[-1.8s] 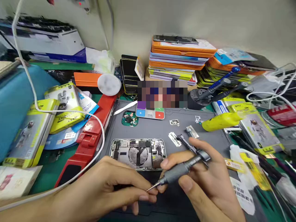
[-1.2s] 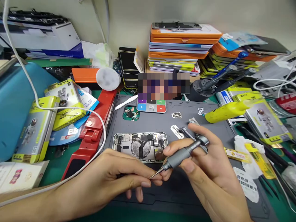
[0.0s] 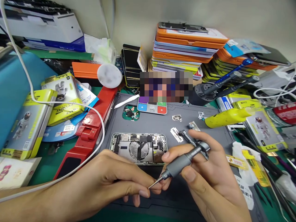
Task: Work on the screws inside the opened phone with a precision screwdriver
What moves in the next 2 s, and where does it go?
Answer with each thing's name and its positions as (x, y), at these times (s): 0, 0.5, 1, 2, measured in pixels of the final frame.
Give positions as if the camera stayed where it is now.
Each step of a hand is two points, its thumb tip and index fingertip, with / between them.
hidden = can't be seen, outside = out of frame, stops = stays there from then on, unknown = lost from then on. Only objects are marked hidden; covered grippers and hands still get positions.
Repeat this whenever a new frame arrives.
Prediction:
gray precision screwdriver: (181, 163) (197, 163) (183, 158) (177, 160)
left hand: (150, 188)/(166, 195) (151, 198)/(159, 207) (150, 197)/(156, 201) (149, 196)/(151, 205)
right hand: (188, 163)/(193, 133) (184, 160)/(222, 138) (175, 161)/(188, 144) (183, 172)/(177, 156)

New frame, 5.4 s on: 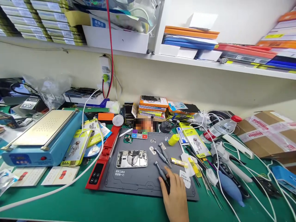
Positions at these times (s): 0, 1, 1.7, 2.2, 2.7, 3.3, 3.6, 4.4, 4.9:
gray precision screwdriver: (162, 173) (161, 172) (170, 176) (168, 174) (160, 174) (156, 162) (152, 155) (144, 158) (144, 158)
gray precision screwdriver: (165, 155) (165, 155) (165, 155) (165, 155) (165, 155) (165, 155) (165, 155) (168, 155) (164, 168)
right hand: (161, 178)/(164, 168) (158, 173)/(159, 166) (165, 178)/(175, 169) (159, 180)/(163, 171) (153, 181)/(157, 170) (156, 165)/(155, 158) (150, 157)/(152, 151) (162, 154)/(165, 150) (160, 169)/(163, 155)

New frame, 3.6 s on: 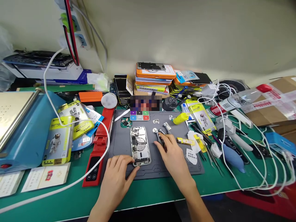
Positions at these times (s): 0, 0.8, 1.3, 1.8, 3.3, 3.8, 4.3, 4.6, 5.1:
gray precision screwdriver: (160, 141) (150, 145) stops
gray precision screwdriver: (168, 131) (177, 137) (174, 152) (173, 151) (144, 163) (143, 158) (153, 160) (160, 157) (152, 159)
left hand: (135, 164)/(133, 162) (135, 163)/(134, 162) (134, 163)/(134, 165) (132, 162)/(135, 161) (131, 161)/(137, 158) (135, 160)/(140, 158) (139, 159)/(140, 161) (138, 159)/(140, 156) (136, 159)/(139, 157)
right hand: (156, 140)/(158, 134) (172, 138)/(174, 132) (170, 154)/(174, 140) (167, 154)/(175, 140) (135, 168)/(134, 159) (139, 169)/(139, 155) (147, 166)/(150, 153) (157, 159)/(167, 147) (148, 162)/(154, 153)

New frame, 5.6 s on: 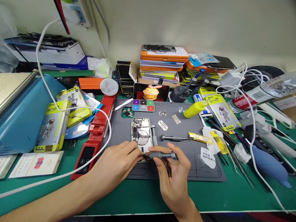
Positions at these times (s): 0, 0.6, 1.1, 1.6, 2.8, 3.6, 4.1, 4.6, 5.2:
gray precision screwdriver: (160, 155) (175, 161) (173, 159) (167, 162) (154, 162) (151, 159) (157, 160) (176, 160) (167, 155)
left hand: (141, 155)/(141, 157) (144, 153)/(147, 160) (139, 151)/(133, 161) (140, 152)/(139, 159) (141, 152)/(139, 161) (142, 152)/(144, 158) (144, 154)/(147, 158) (144, 155)/(146, 161) (144, 166)/(144, 172)
right hand: (158, 159)/(168, 144) (168, 159)/(185, 148) (169, 160)/(186, 149) (163, 162)/(174, 148) (157, 165)/(155, 156) (157, 166)/(150, 155) (157, 162)/(160, 152) (171, 160)/(185, 147) (165, 159)/(175, 145)

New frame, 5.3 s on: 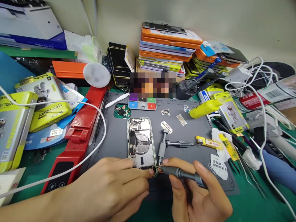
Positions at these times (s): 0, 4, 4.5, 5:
gray precision screwdriver: (179, 173) hidden (173, 177) (172, 175)
left hand: (147, 189)/(142, 199) (145, 176)/(149, 178) (144, 177)/(148, 178) (147, 176)/(151, 179)

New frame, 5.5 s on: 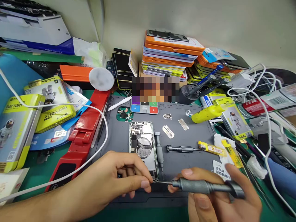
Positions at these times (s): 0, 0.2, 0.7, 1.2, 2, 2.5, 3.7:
gray precision screwdriver: (187, 183) (192, 183) (187, 182) (186, 180) (183, 178) stops
left hand: (149, 179)/(151, 188) (147, 181)/(152, 184) (148, 182)/(153, 185) (152, 184)/(149, 187) (152, 193)/(152, 194) (155, 194)/(155, 198) (157, 199)/(156, 199)

